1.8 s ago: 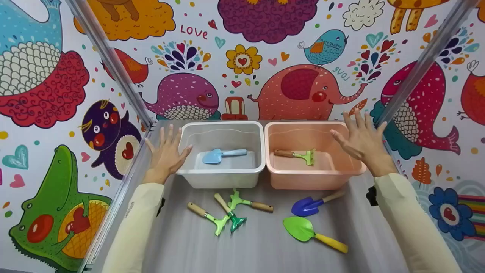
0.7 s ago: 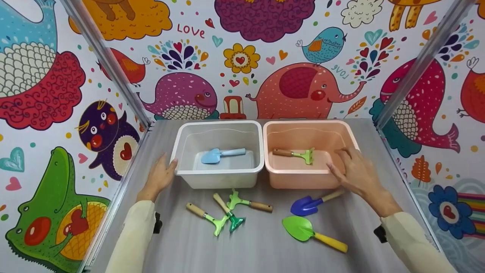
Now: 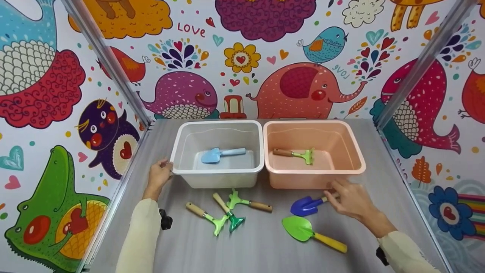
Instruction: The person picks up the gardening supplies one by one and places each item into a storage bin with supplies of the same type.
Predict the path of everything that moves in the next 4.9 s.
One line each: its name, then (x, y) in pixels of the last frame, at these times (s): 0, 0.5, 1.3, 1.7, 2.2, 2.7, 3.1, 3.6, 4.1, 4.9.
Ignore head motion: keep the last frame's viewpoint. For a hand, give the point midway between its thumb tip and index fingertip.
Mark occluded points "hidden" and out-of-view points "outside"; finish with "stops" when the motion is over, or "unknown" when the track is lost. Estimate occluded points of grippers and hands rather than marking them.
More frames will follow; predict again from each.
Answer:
green trowel with yellow handle: (310, 233) (310, 233) (310, 233) (310, 233) (311, 235) (306, 226) (303, 219) (298, 215) (289, 205) (270, 181)
right hand: (326, 195) (319, 215) (318, 234) (318, 240) (317, 242) (312, 233) (309, 227) (303, 224) (295, 214) (275, 191)

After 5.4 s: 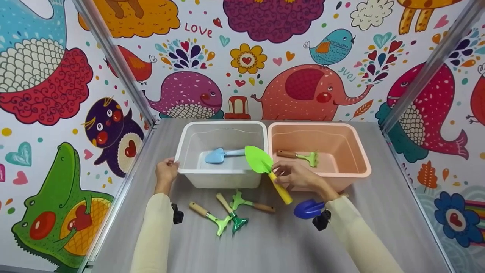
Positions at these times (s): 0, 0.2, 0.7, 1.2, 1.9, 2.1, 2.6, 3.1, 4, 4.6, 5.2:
green trowel with yellow handle: (268, 170) (264, 166) (254, 158) (254, 150) (239, 142) (236, 140) (235, 140) (237, 145) (235, 157) (228, 163) (228, 163)
right hand: (272, 180) (267, 177) (259, 168) (257, 159) (244, 150) (242, 148) (240, 150) (241, 154) (239, 161) (238, 155) (242, 156)

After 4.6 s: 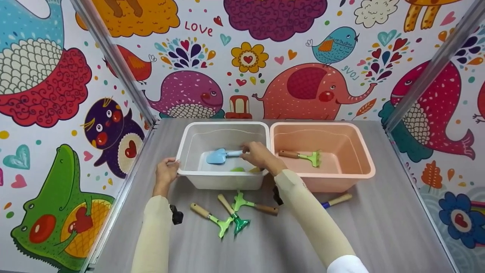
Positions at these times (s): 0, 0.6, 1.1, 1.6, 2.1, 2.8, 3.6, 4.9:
right hand: (239, 156) (244, 158) (244, 172) (256, 187) (274, 197) (307, 204) (334, 203) (333, 205)

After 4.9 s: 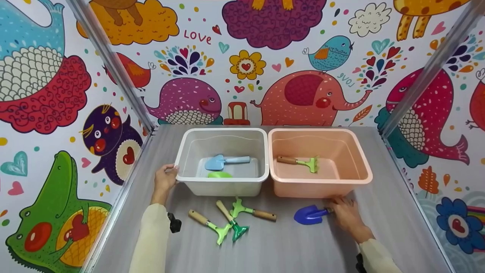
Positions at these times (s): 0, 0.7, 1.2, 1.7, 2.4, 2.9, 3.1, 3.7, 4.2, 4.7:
dark blue shovel with wooden handle: (321, 213) (321, 214) (316, 219) (305, 220) (297, 215) (296, 214) (297, 214) (290, 207) (287, 197) (279, 185)
right hand: (331, 210) (332, 217) (325, 223) (316, 231) (306, 227) (305, 223) (304, 223) (296, 217) (290, 208) (283, 197)

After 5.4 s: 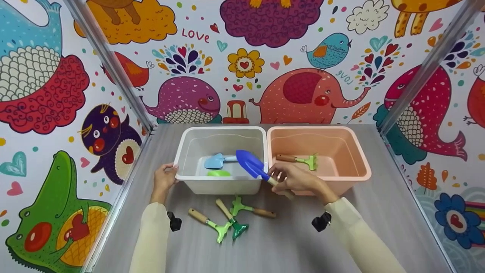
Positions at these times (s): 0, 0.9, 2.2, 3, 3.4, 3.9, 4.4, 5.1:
dark blue shovel with wooden handle: (262, 174) (243, 159) (236, 166) (238, 174) (229, 174) stops
left hand: (175, 170) (176, 170) (176, 170) (176, 170) (176, 170) (175, 169) (171, 169) (181, 192)
right hand: (270, 187) (251, 171) (244, 169) (241, 169) (241, 167) (244, 166) (248, 172) (271, 172)

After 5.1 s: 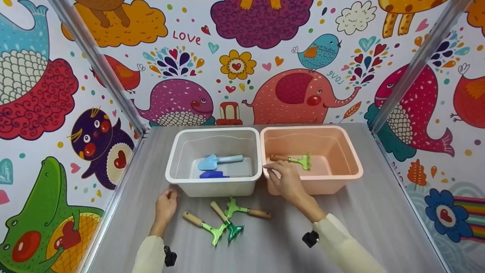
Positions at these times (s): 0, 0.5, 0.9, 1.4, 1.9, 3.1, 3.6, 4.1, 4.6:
left hand: (175, 195) (193, 206) (200, 216) (203, 223) (204, 229) (206, 227) (204, 228) (204, 228) (210, 225)
right hand: (265, 173) (289, 172) (309, 169) (332, 167) (346, 166) (355, 170) stops

